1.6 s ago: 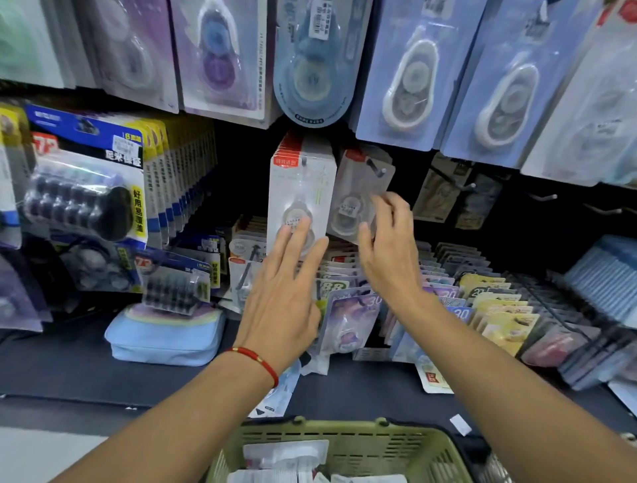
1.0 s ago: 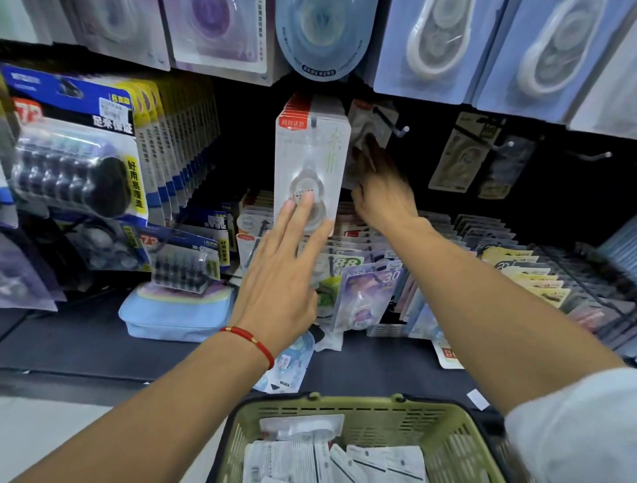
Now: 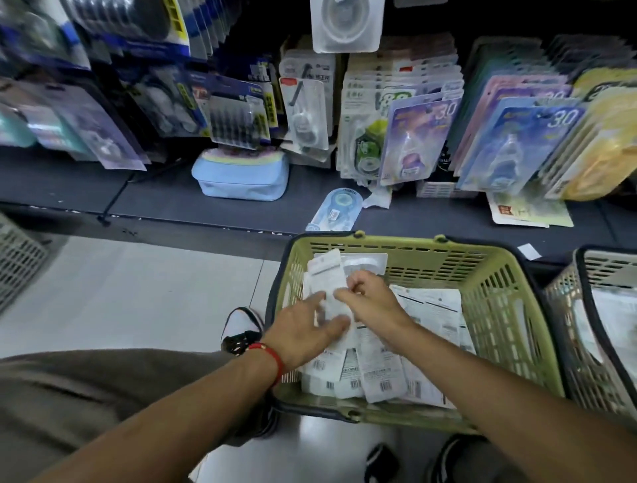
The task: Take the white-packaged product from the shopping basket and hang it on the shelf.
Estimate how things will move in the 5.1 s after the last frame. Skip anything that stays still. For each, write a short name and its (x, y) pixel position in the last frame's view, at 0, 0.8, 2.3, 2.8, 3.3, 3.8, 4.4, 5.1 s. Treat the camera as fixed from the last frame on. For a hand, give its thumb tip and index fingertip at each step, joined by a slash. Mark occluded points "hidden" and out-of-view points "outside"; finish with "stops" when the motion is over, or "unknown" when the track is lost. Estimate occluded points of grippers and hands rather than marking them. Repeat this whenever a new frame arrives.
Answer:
white correction tape pack: hidden (383, 308) (398, 32) outside outside outside hidden hidden
white correction tape pack: hidden hidden (333, 49) outside outside outside outside hidden
white correction tape pack: (328, 289) (304, 287) outside outside outside outside outside outside
left hand: (346, 311)/(337, 293) (309, 291)/(306, 278) (349, 29)/outside outside outside outside (357, 8)/outside (399, 19)/outside
right hand: (333, 293)/(341, 295) (392, 285)/(387, 286) outside/(395, 16) outside outside outside outside outside

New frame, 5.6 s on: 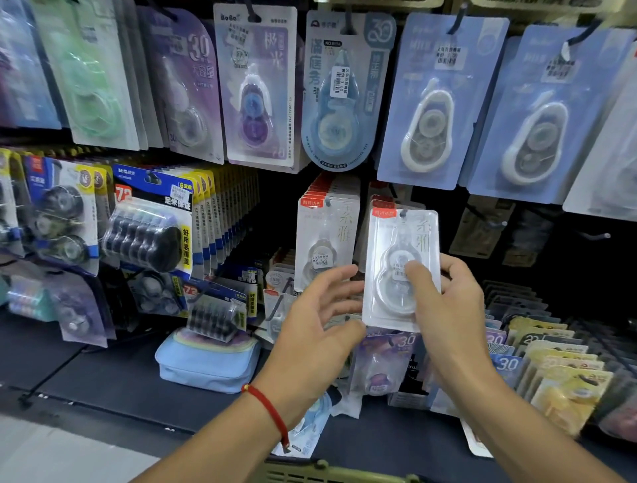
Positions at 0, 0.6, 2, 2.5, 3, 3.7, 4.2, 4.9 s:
white correction tape pack: (400, 269) (385, 240) (389, 291) stops
left hand: (355, 326)/(359, 270) (322, 324)/(329, 250) outside outside outside outside outside outside
right hand: (409, 259)/(415, 257) (377, 293)/(377, 241) outside outside outside outside outside outside

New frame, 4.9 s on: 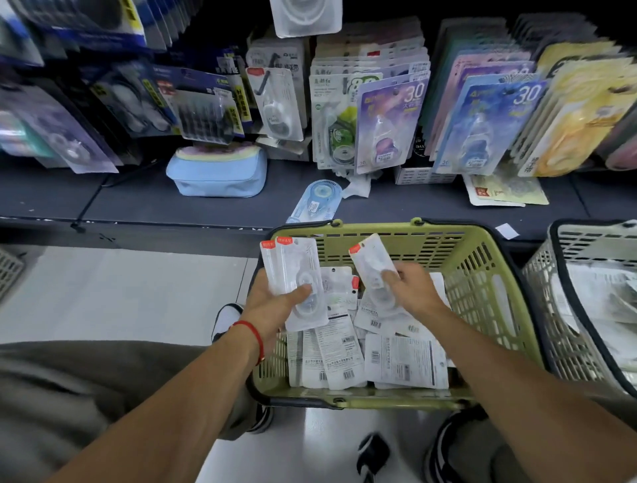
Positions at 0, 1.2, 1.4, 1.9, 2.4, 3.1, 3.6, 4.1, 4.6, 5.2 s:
white correction tape pack: (274, 274) outside outside outside outside outside outside outside outside outside
white correction tape pack: (302, 283) outside outside outside outside outside hidden hidden hidden hidden
white correction tape pack: (376, 274) outside outside outside hidden hidden hidden hidden hidden hidden
left hand: (312, 286)/(293, 262) outside outside outside outside (337, 7)/outside (355, 40)/outside (317, 77)/outside (301, 119)/(311, 55) (315, 354)/(327, 324)
right hand: (387, 271)/(380, 279) outside outside outside outside outside outside (376, 19)/outside (390, 49)/(383, 7) (396, 361)/(393, 315)

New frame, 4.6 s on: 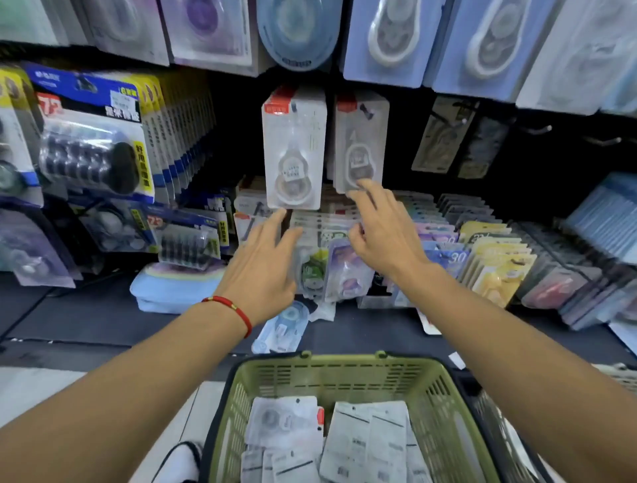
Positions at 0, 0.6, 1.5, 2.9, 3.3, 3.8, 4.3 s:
white correction tape pack: hidden hidden (341, 432) (254, 384) (235, 386) (265, 355) (279, 168)
white correction tape pack: hidden hidden hidden (280, 394) (262, 408) (289, 369) (312, 191)
white correction tape pack: hidden hidden hidden hidden hidden (329, 368) (383, 192)
left hand: (284, 274)/(297, 226) outside/(289, 478) (299, 470)/(322, 417) (290, 399)/(269, 378) (269, 414)/(252, 389) (301, 368)/(297, 350) (321, 198)/(307, 182)
right hand: (358, 225)/(352, 197) outside/(361, 461) (342, 418)/(335, 419) (307, 443)/(303, 467) outside/(306, 473) (329, 367)/(326, 351) (384, 192)/(395, 183)

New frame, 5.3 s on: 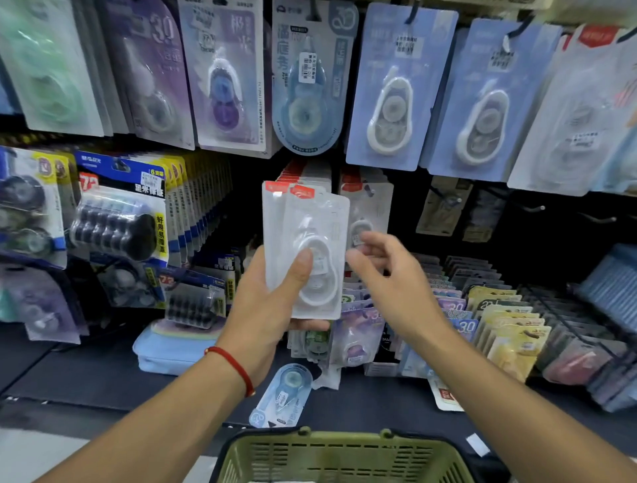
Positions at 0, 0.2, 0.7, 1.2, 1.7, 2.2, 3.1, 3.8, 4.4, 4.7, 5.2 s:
white correction tape pack: (275, 234) (289, 242) (294, 243) (349, 246) (368, 241) (364, 227) (361, 263) stops
white correction tape pack: (317, 254) (333, 257) (373, 244) (385, 205) hidden hidden hidden hidden hidden hidden hidden
left hand: (308, 250)/(304, 238) (323, 260)/(323, 242) (295, 263)/(296, 244) (336, 283)/(331, 258) (321, 299)/(330, 256) (294, 314)/(310, 256) outside outside outside outside outside
right hand: (349, 250)/(356, 236) (346, 256)/(344, 258) (384, 234)/(387, 236) (358, 257)/(358, 254) (374, 247)/(383, 243) (357, 284)/(350, 249) outside outside outside outside outside

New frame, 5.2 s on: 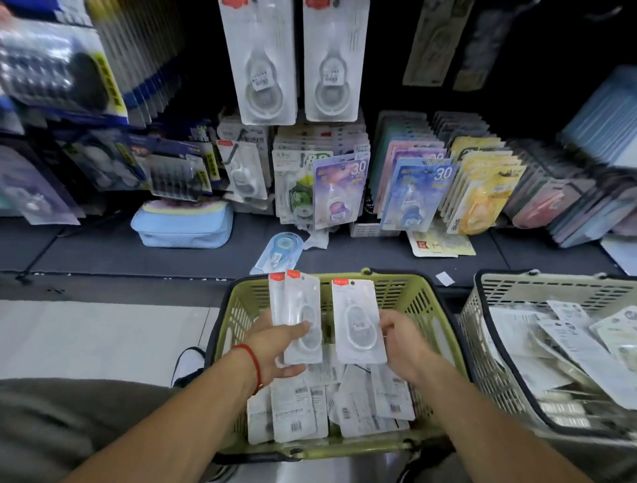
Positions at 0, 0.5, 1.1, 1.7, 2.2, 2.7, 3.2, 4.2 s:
white correction tape pack: (278, 309) (222, 77) (186, 32) (293, 58) (310, 69) (356, 68) (439, 37) (399, 105)
white correction tape pack: (303, 317) (272, 112) (246, 72) (370, 75) (434, 69) (418, 49) (418, 49) hidden
white correction tape pack: (357, 321) (349, 115) (345, 96) (335, 89) stops
left hand: (312, 324)/(298, 311) (283, 127)/(258, 92) (261, 95)/(229, 58) (322, 107)/(311, 87) (322, 124)/(315, 91) (349, 129)/(345, 96) (348, 161)/(362, 113) (229, 372)/(245, 342)
right hand: (373, 326)/(356, 321) (354, 92)/(359, 87) (342, 64)/(362, 58) (376, 87)/(380, 86) (446, 67)/(445, 63) (365, 123)/(366, 119) (438, 89)/(441, 84) (298, 364)/(294, 324)

